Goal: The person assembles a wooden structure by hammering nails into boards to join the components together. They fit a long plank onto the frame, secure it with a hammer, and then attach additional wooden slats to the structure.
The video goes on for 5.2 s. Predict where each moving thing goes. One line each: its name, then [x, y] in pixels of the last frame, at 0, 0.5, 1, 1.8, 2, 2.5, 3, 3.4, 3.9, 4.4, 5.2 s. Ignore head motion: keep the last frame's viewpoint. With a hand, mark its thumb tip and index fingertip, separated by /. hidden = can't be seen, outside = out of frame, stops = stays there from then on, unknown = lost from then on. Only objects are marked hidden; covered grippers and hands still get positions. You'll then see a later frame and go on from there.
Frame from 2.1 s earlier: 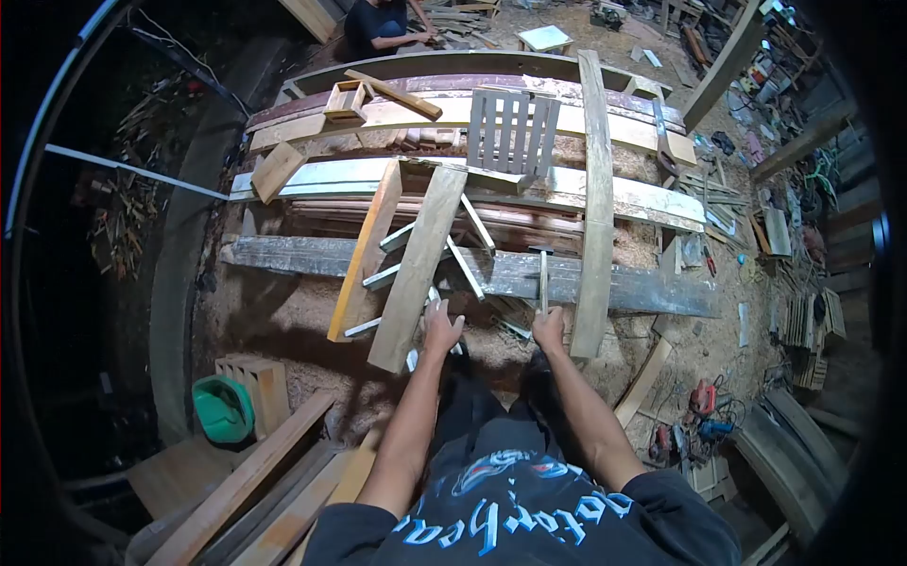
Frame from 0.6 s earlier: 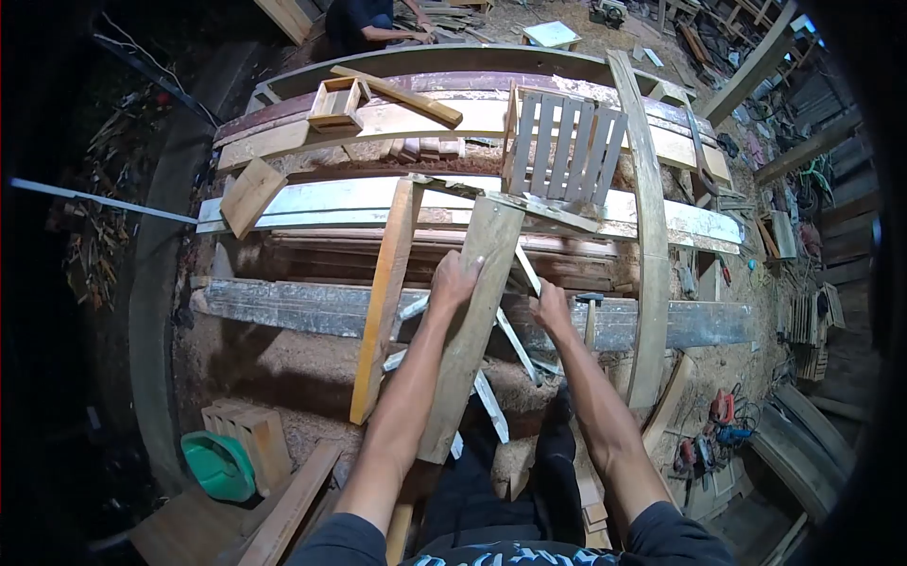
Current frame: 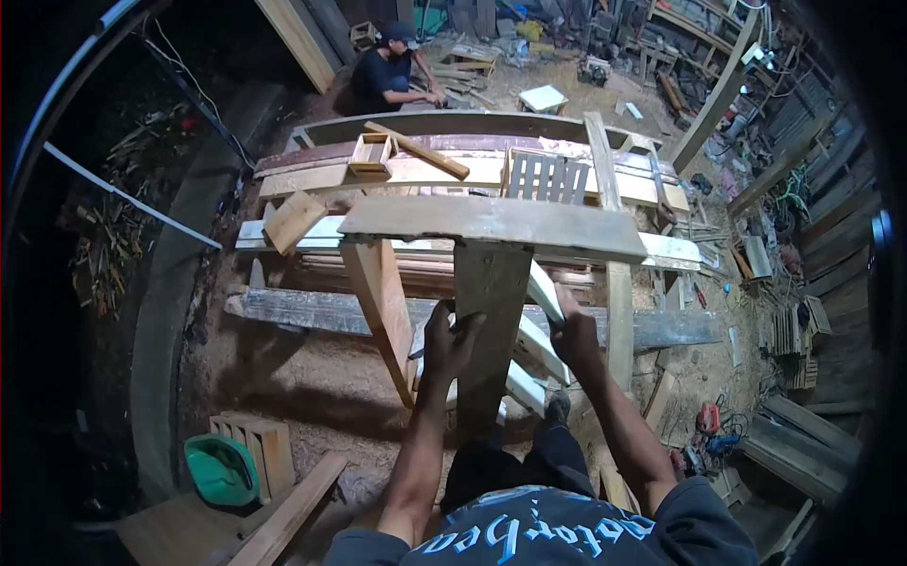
wooden frame with angled slats: [485, 311] [514, 284] [523, 284] [540, 270] [537, 273] [534, 287] [531, 289] [540, 287] stops
left hand: [482, 314]/[469, 307] [517, 285]/[493, 271] [523, 295]/[512, 280] [521, 280]/[518, 263] [431, 270]/[424, 267] [447, 247]/[430, 223] [441, 260]/[424, 243] [444, 268]/[428, 243] [441, 261]/[432, 228] [442, 269]/[421, 225] [450, 285]/[432, 245]
right hand: [559, 316]/[556, 283] [607, 259]/[613, 226] [590, 272]/[586, 247] [580, 254]/[589, 226] [585, 258]/[596, 223] [532, 276]/[589, 240] [539, 281]/[594, 252] [567, 297]/[594, 262] [569, 264]/[575, 178] [570, 255]/[569, 174] [519, 314]/[552, 292]

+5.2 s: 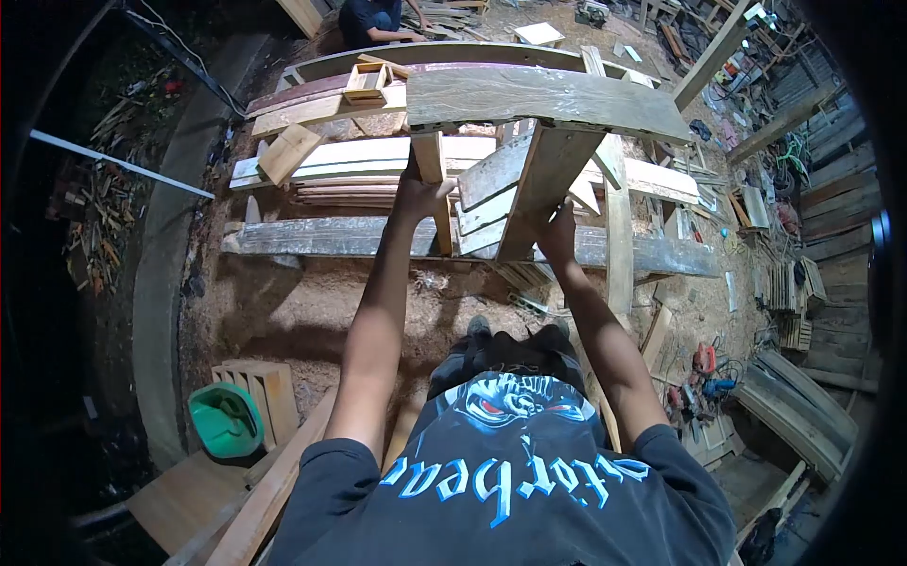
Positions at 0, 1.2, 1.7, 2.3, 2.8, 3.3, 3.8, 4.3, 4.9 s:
hammer with wooden handle: hidden [576, 267] [559, 259] [542, 264] [545, 306] [608, 206] [669, 122] [575, 227] [531, 270]
left hand: [453, 182]/[435, 145] [450, 179]/[433, 172] [454, 187]/[441, 185] [451, 187]/[439, 180] [461, 180]/[443, 165] [383, 113]/[409, 94] [457, 27]/[440, 11] [603, 136]/[574, 62] [613, 135]/[579, 63]
right hand: [522, 217]/[554, 196] [570, 284]/[561, 292] [555, 268]/[560, 263] [557, 270]/[565, 267] [555, 312]/[564, 312] [581, 234]/[575, 244] [639, 159]/[639, 153] [588, 245]/[597, 266] [548, 290]/[545, 282]

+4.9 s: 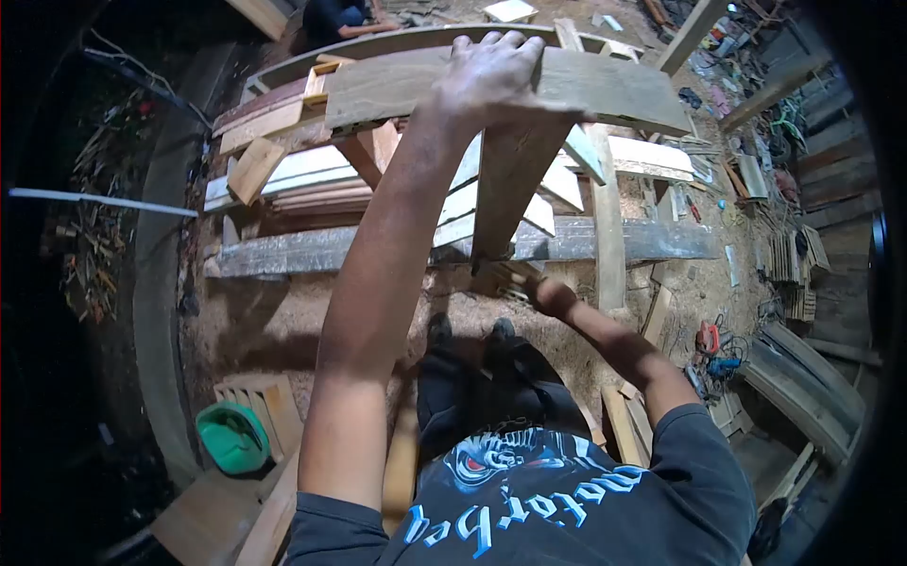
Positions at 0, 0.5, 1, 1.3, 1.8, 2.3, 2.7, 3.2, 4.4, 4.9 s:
wooden frame with angled slats: [510, 167] [511, 167] [512, 165] [514, 163] [590, 152] [760, 196] [759, 202] [765, 204] [774, 209] [771, 211]
hammer with wooden handle: [510, 273] [516, 310] [620, 138] [708, 75] [770, 134] [849, 205] [837, 212] [829, 208] stops
left hand: [579, 129]/[531, 40] [557, 58]/[530, 37] [535, 130]/[506, 30] [503, 132]/[504, 34] [585, 135]/[592, 9] [784, 180]/[793, 101] [786, 187]/[793, 135] [796, 198]/[803, 155] [802, 199]/[796, 141] [796, 191]/[797, 145]
right hand: [529, 294]/[525, 285] [546, 309]/[549, 304] [604, 197]/[614, 213] [675, 112]/[671, 104] [758, 117]/[741, 103] [851, 187]/[840, 171] [836, 198]/[829, 184] [827, 195]/[819, 187] [831, 199]/[822, 194] [828, 198]/[819, 196]

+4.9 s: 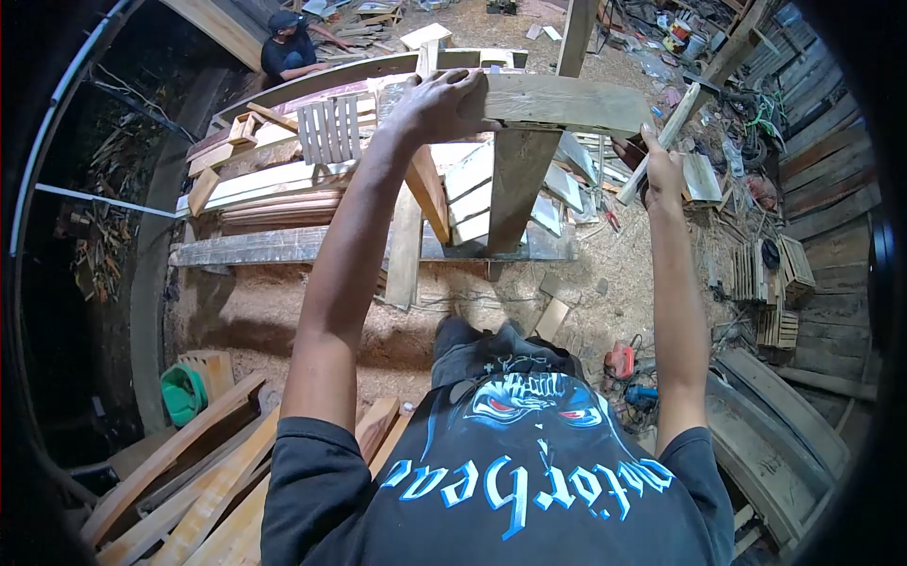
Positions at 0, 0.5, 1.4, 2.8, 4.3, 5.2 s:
wooden frame with angled slats: [516, 175] [520, 172] [515, 175] [446, 153] [460, 185] [451, 183]
hammer with wooden handle: [663, 139] [677, 124] [622, 115] [402, 37] [439, 27] [641, 160]
left hand: [488, 131]/[476, 69] [477, 112]/[453, 65] [445, 95]/[424, 70] [581, 184]/[568, 170] [409, 147]/[364, 111] [395, 133]/[358, 107]
right hand: [644, 127]/[633, 132] [659, 124]/[663, 126] [603, 123]/[595, 117] [423, 66]/[449, 77] [497, 59]/[494, 49] [588, 164]/[580, 156]

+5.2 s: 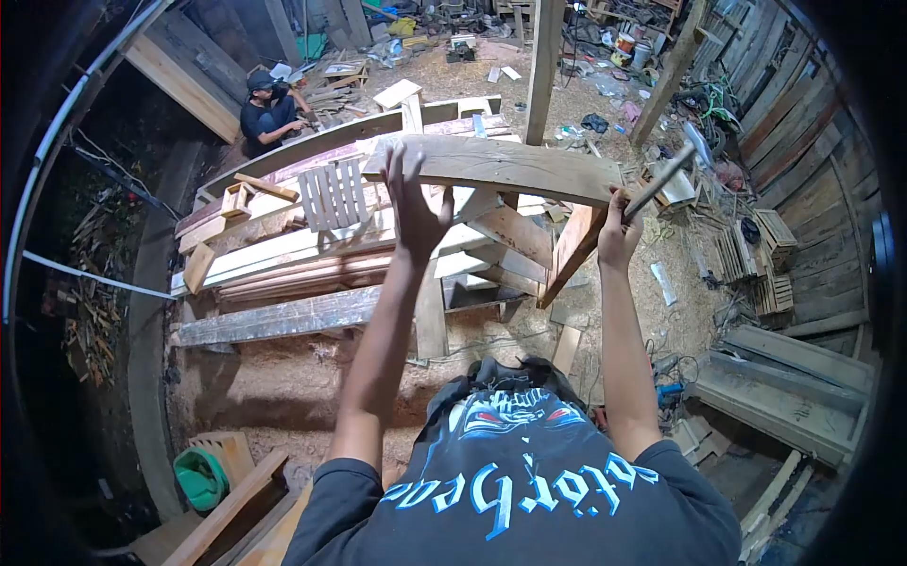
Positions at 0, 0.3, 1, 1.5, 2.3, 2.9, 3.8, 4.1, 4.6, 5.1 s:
wooden frame with angled slats: [503, 226] [513, 222] [515, 224] [528, 212] [520, 208] [514, 207] [513, 207] [520, 231] [525, 210] [489, 212]
hammer with wooden handle: [658, 181] [656, 168] [635, 189] [560, 362] [606, 278] [593, 160] [583, 125] [561, 127] [558, 145] [556, 239]
left hand: [454, 185]/[423, 160] [503, 206]/[472, 176] [529, 208]/[523, 135] [528, 197]/[524, 130] [487, 179]/[518, 130] [477, 153]/[463, 112] [503, 230]/[502, 237] [493, 232]/[495, 244] [527, 236]/[525, 239] [484, 219]/[482, 229]
right hand: [618, 193]/[609, 187] [621, 182]/[619, 172] [605, 228]/[608, 211] [573, 342]/[564, 343] [594, 273]/[587, 277] [585, 181]/[577, 178] [577, 159]/[567, 166] [549, 147]/[543, 159] [546, 157]/[548, 159] [537, 258]/[546, 262]

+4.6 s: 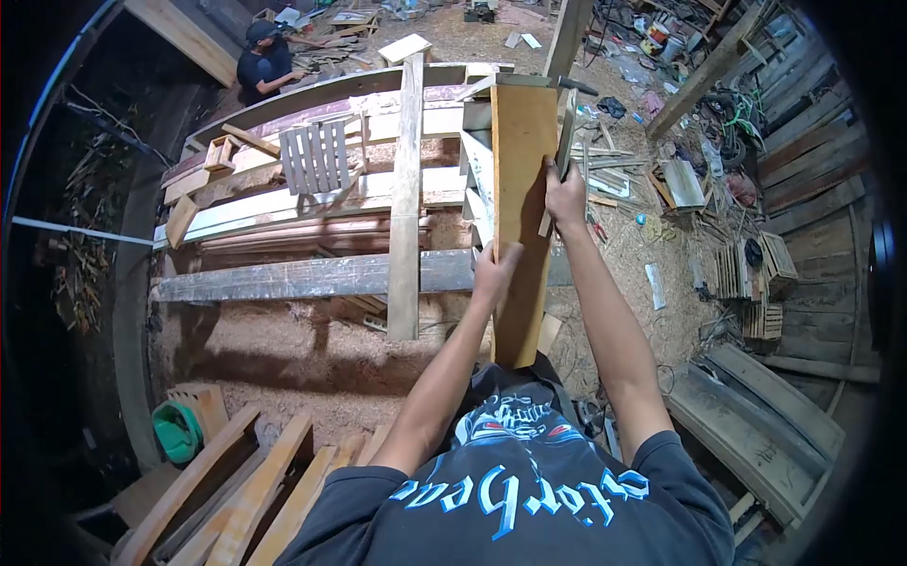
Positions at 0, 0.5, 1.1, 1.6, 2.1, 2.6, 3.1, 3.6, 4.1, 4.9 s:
wooden frame with angled slats: [513, 212] [473, 206] [498, 215] [503, 206] [500, 210] [505, 219] [512, 216] [502, 205] [495, 187] [501, 197]
hammer with wooden handle: [564, 144] [544, 246] [530, 271] [548, 294] [555, 305] [565, 312] [564, 299] [539, 211] [533, 211] [548, 241]
left hand: [511, 241]/[509, 241] [465, 215]/[463, 223] [490, 229]/[484, 224] [495, 223]/[487, 218] [497, 246]/[494, 240] [504, 259]/[498, 253] [505, 254]/[496, 246] [495, 229]/[485, 225] [483, 216]/[481, 208] [509, 262]/[489, 249]
right hand: [547, 157]/[550, 157] [519, 266]/[529, 268] [514, 287]/[521, 276] [521, 318]/[543, 307] [531, 328]/[542, 329] [533, 334]/[547, 333] [548, 323]/[555, 327] [526, 223]/[523, 224] [517, 222]/[516, 223] [529, 261]/[524, 266]

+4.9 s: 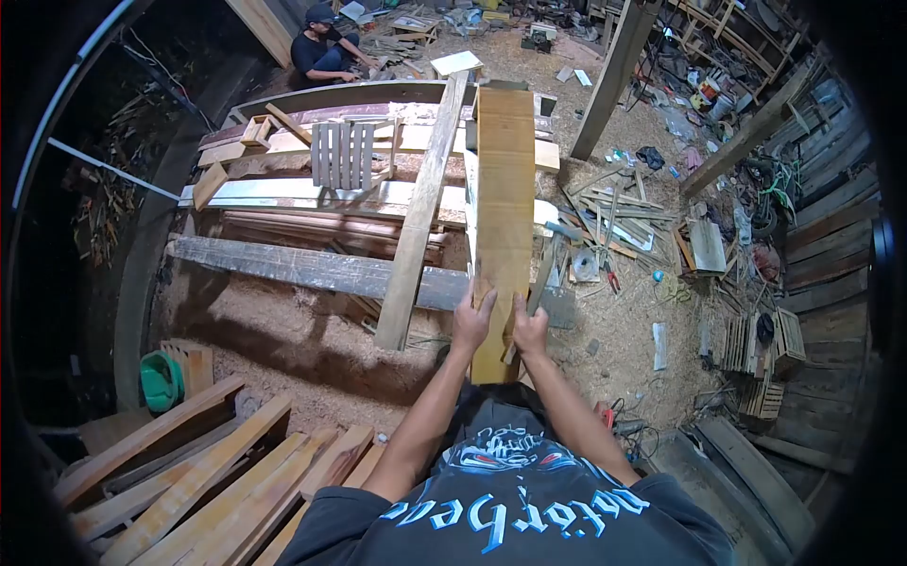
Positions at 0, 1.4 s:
wooden frame with angled slats: [502, 226] [527, 260]
hammer with wooden handle: [541, 280] [533, 394]
left hand: [495, 293]/[481, 276] [505, 370]/[484, 335]
right hand: [517, 296]/[513, 301] [525, 343]/[518, 343]

